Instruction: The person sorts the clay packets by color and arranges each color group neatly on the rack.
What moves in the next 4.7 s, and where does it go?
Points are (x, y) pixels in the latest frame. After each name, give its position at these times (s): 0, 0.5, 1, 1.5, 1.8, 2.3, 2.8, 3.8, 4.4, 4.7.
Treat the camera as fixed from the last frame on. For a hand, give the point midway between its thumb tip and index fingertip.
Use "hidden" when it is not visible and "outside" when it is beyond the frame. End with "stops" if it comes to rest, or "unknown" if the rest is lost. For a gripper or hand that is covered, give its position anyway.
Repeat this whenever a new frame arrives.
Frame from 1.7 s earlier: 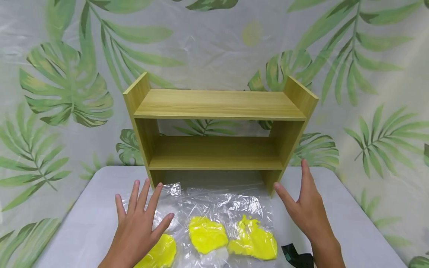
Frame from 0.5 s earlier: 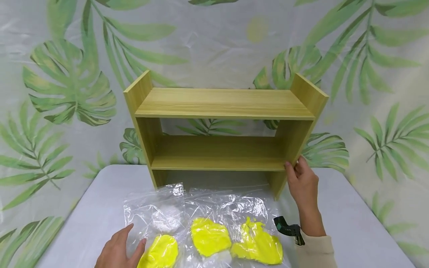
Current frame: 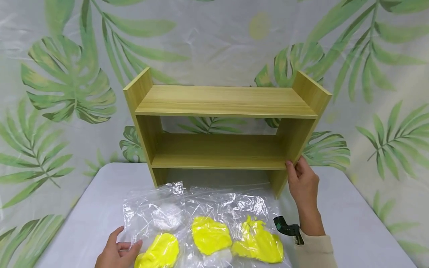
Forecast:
oval yellow clay in clear zip bag: (159, 251) (161, 251) (161, 251) (155, 249) (156, 248) (157, 247) (156, 247) hidden (162, 238) (163, 238)
left hand: (138, 233) (152, 257) (153, 260) (151, 254) (153, 248) stops

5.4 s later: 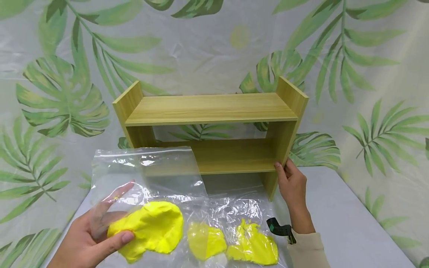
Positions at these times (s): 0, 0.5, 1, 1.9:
oval yellow clay in clear zip bag: (149, 229) (144, 201) (146, 147) (170, 70)
left hand: (134, 208) (118, 191) (130, 130) (157, 44)

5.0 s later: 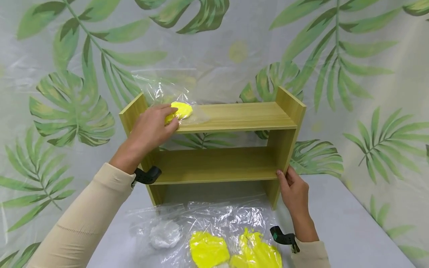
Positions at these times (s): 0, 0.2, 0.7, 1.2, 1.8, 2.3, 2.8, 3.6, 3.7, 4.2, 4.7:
left hand: (181, 115) (180, 115) (179, 116) (179, 116) (181, 124) (192, 150) (191, 183) (191, 211) (189, 214) (185, 231) (191, 237)

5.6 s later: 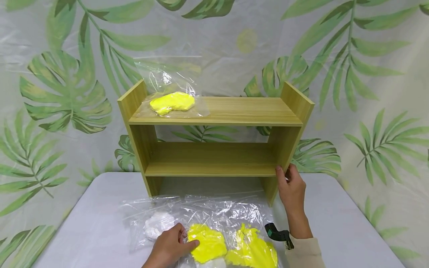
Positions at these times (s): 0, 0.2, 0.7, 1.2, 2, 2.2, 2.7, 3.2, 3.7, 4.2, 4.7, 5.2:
rounded yellow clay in clear zip bag: (206, 243) (206, 243) (203, 244) (202, 244) (197, 240) (197, 240) (200, 240) (202, 238) (202, 232) (202, 213) (205, 191) (211, 164)
left hand: (195, 239) (195, 238) (194, 236) (192, 238) (190, 231) (191, 230) (196, 227) (197, 223) (196, 217) (195, 200) (196, 179) (203, 154)

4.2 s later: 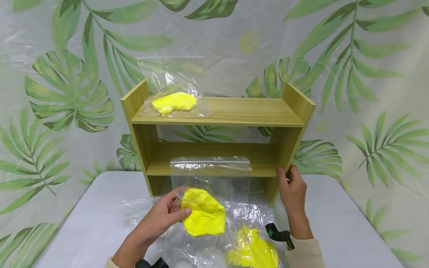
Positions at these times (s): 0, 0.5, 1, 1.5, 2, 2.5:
rounded yellow clay in clear zip bag: (203, 212) (206, 190) (211, 164) (223, 135) (223, 101) (221, 85)
left hand: (196, 200) (197, 179) (205, 154) (217, 123) (218, 90) (217, 75)

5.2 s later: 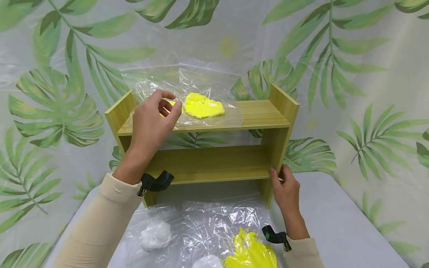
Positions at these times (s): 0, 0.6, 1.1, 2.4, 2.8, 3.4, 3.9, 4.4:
left hand: (181, 102) (183, 126) (191, 150) (220, 202) (223, 211) (222, 224) (220, 232) (222, 234)

